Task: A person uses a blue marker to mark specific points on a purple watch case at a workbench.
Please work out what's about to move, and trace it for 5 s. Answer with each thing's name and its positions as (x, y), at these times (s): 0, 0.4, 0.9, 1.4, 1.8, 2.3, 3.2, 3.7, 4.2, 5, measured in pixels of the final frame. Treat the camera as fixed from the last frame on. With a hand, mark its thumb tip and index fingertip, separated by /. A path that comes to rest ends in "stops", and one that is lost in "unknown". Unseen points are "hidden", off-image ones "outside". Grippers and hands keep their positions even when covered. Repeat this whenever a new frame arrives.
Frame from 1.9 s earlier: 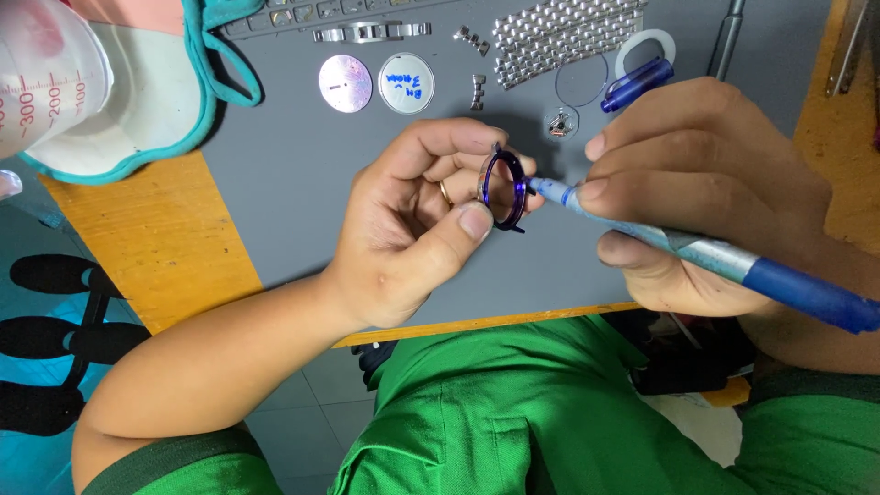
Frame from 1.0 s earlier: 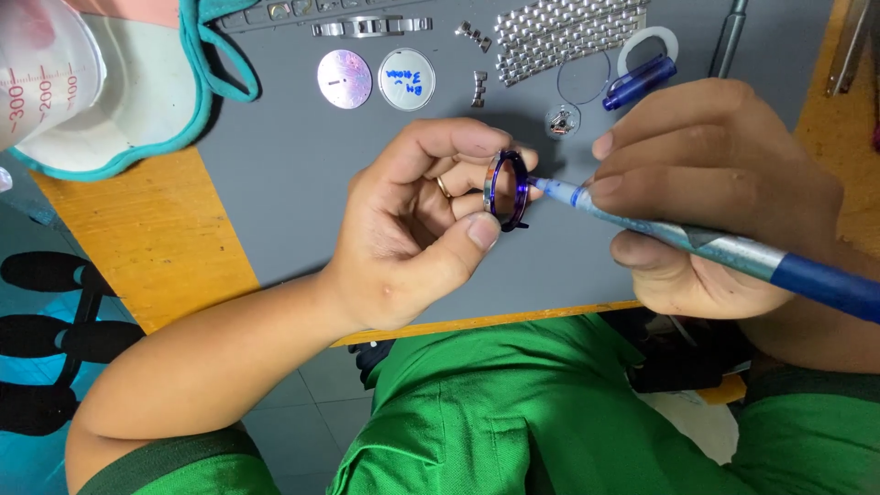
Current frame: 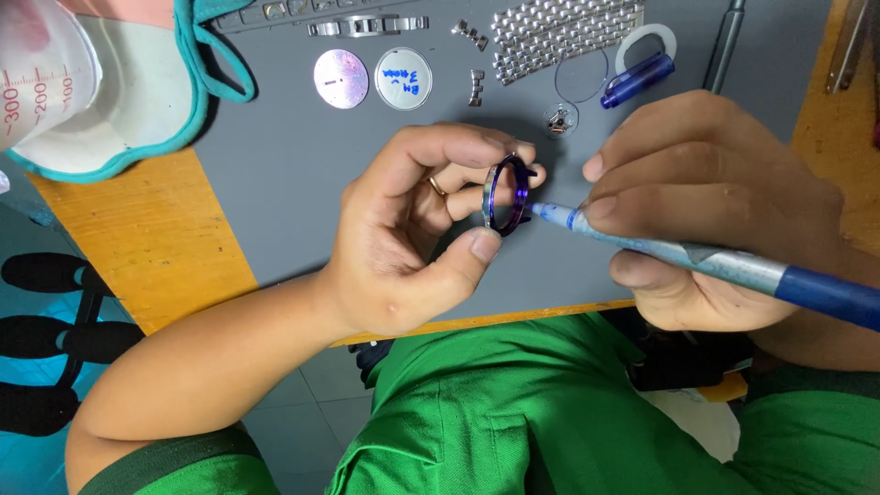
purple watch case: (507, 195) (506, 197) (508, 201) (515, 231) stops
blue and silver marker: (715, 263) (719, 258) (718, 260) (727, 287) (724, 290) (722, 295) (726, 310) stops
left hand: (492, 238)/(491, 161) (489, 239)/(490, 161) (491, 241)/(495, 165) (500, 271)/(504, 219) (501, 270)/(502, 220) (500, 270)/(501, 221) (500, 276)/(493, 245) stops
right hand: (626, 262)/(603, 213) (639, 260)/(611, 208) (638, 267)/(608, 215) (657, 289)/(632, 232) (643, 294)/(620, 239) (656, 299)/(621, 244) (656, 320)/(627, 261) (645, 314)/(620, 256) (653, 314)/(628, 254) (650, 318)/(614, 263)

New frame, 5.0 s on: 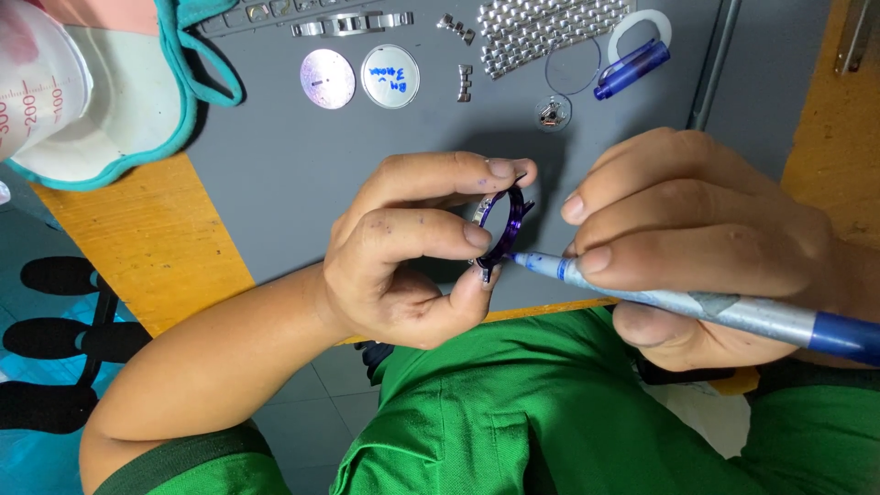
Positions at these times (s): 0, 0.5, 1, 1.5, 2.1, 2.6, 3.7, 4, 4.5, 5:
purple watch case: (499, 227) (504, 228) (495, 229) (485, 242) (499, 230) (509, 241) (499, 218) (491, 206) (488, 196) (482, 186)
blue and silver marker: (708, 305) (706, 278) (727, 261) (727, 329) (744, 280) (711, 318) (726, 276) (720, 304) (689, 308) (675, 324)
left hand: (483, 270)/(473, 239) (487, 271)/(476, 235) (478, 269)/(459, 235) (467, 288)/(435, 235) (454, 251)/(492, 183) (464, 258)/(524, 188) (451, 231)/(513, 162) (440, 212)/(506, 146) (447, 212)/(494, 144) (443, 202)/(485, 136)
right hand: (634, 318)/(598, 262) (646, 305)/(597, 245) (713, 293)/(654, 233) (678, 347)/(654, 289) (753, 311)/(693, 244) (635, 329)/(624, 271) (727, 305)/(682, 239) (668, 320)/(653, 262) (619, 322)/(599, 258) (598, 314)/(593, 267)

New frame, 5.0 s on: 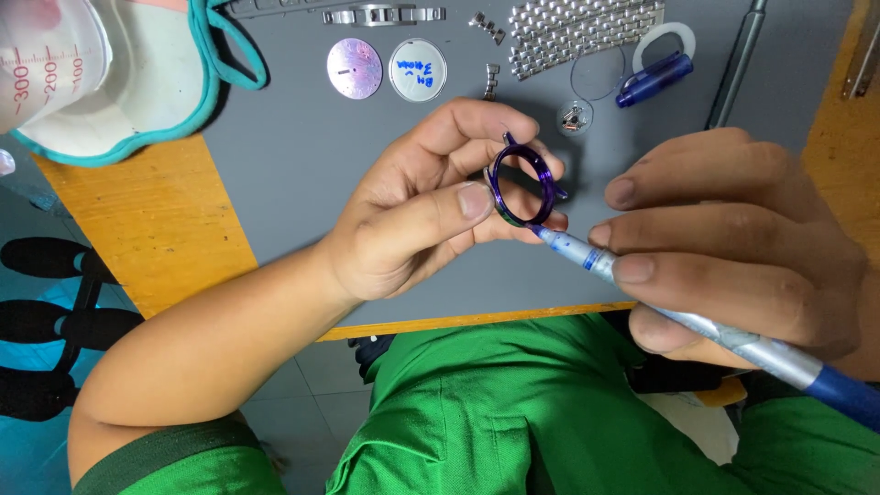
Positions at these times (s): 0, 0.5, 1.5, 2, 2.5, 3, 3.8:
purple watch case: (523, 186) (520, 182) (520, 173) (527, 178) (531, 178) (540, 188) (547, 202)
left hand: (484, 199)/(527, 137) (482, 193)/(524, 131) (484, 191)/(519, 125) (497, 203)/(525, 132) (505, 211)/(523, 132) (516, 223)/(531, 142) (523, 242)/(544, 161)
right hand: (633, 316)/(635, 270) (624, 308)/(634, 271) (620, 302)/(624, 261) (626, 307)/(623, 259) (634, 305)/(634, 255) (644, 308)/(637, 252) (644, 307)/(639, 250)

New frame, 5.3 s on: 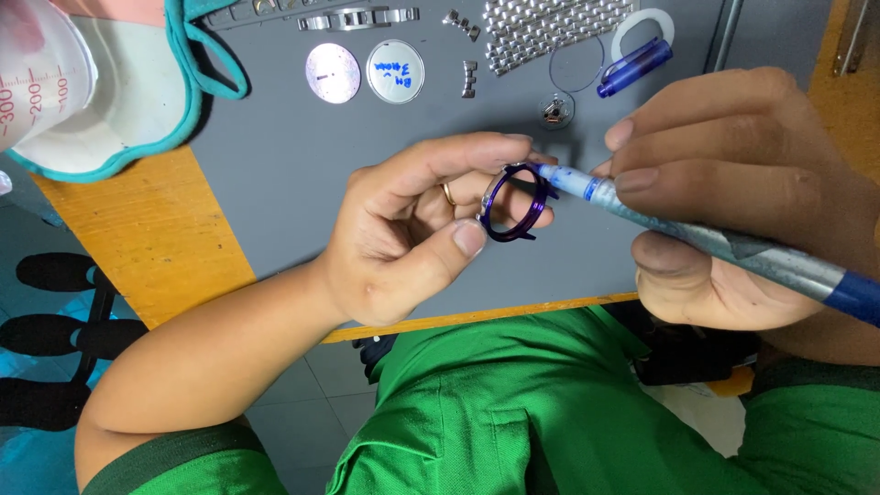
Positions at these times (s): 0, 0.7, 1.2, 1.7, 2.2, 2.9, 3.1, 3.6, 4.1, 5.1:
purple watch case: (513, 202) (506, 197) (501, 192) (500, 189) (499, 186) (481, 206) (487, 199) stops
blue and silver marker: (718, 239) (723, 242) (707, 291) (670, 271) (721, 236) (722, 273) (716, 290) (714, 319) (721, 306) (731, 279)
left hand: (479, 232)/(512, 146) (465, 222)/(504, 141) (465, 213)/(500, 138) (464, 209)/(499, 134) (461, 208)/(498, 128) (428, 206)/(502, 149) (438, 204)/(501, 141) (440, 199)/(494, 136) (441, 198)/(498, 133) (440, 200)/(502, 137)
right hand: (651, 234)/(637, 190) (654, 238)/(644, 190) (611, 265)/(616, 211) (593, 244)/(589, 197) (650, 230)/(646, 182) (690, 285)/(659, 232) (655, 300)/(633, 246) (612, 304)/(601, 252) (628, 296)/(613, 242) (659, 266)/(639, 225)

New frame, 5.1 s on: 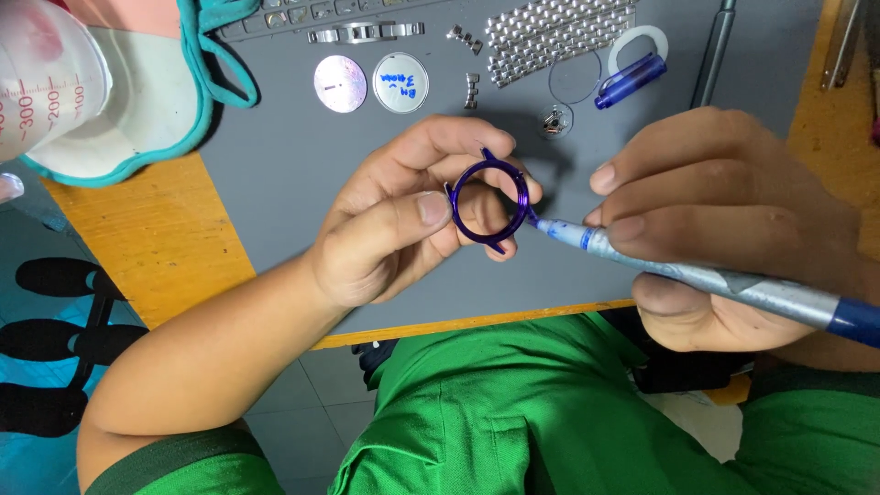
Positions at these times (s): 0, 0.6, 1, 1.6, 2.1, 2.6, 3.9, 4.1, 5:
left hand: (443, 206)/(501, 147) (444, 205)/(502, 146) (444, 205)/(502, 146) (447, 208)/(505, 149) (450, 208)/(512, 152) (453, 213)/(512, 153) (452, 212)/(510, 153) (451, 214)/(508, 154) (461, 223)/(514, 163)
right hand: (649, 269)/(630, 230) (638, 288)/(620, 230) (638, 289)/(624, 235) (655, 262)/(638, 218) (662, 262)/(638, 216) (658, 266)/(636, 219) (659, 278)/(637, 225) (676, 270)/(655, 216) (660, 279)/(640, 227)

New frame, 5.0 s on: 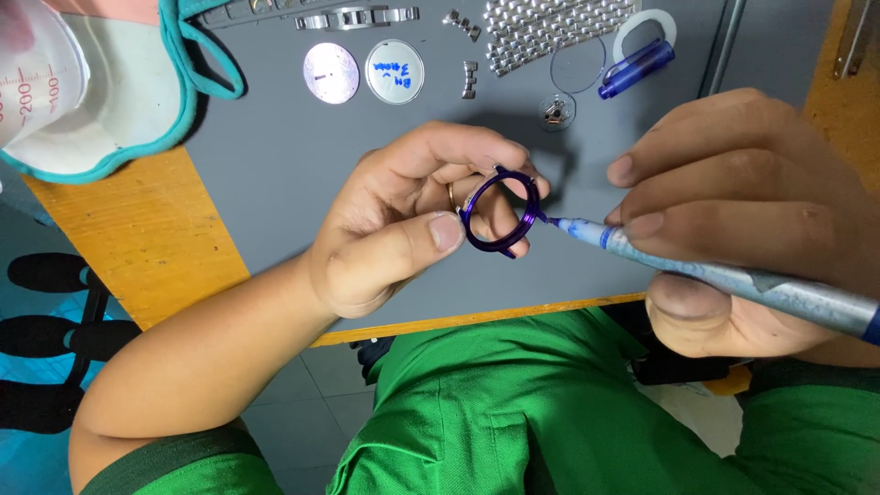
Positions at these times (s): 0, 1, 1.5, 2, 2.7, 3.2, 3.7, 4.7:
blue and silver marker: (726, 278) (744, 286) (770, 307) (770, 314) (775, 320) (768, 318) (815, 330) (839, 448)
left hand: (457, 225)/(513, 161) (459, 227)/(514, 165) (454, 236)/(511, 171) (454, 240)/(512, 174) (454, 239)/(512, 172) (454, 234)/(512, 167) (452, 231)/(515, 166) (462, 209)/(528, 170)
right hand: (666, 283)/(645, 228) (657, 283)/(641, 226) (656, 306)/(629, 239) (650, 308)/(631, 247) (660, 317)/(633, 254) (652, 309)/(631, 247) (702, 326)/(670, 251) unknown

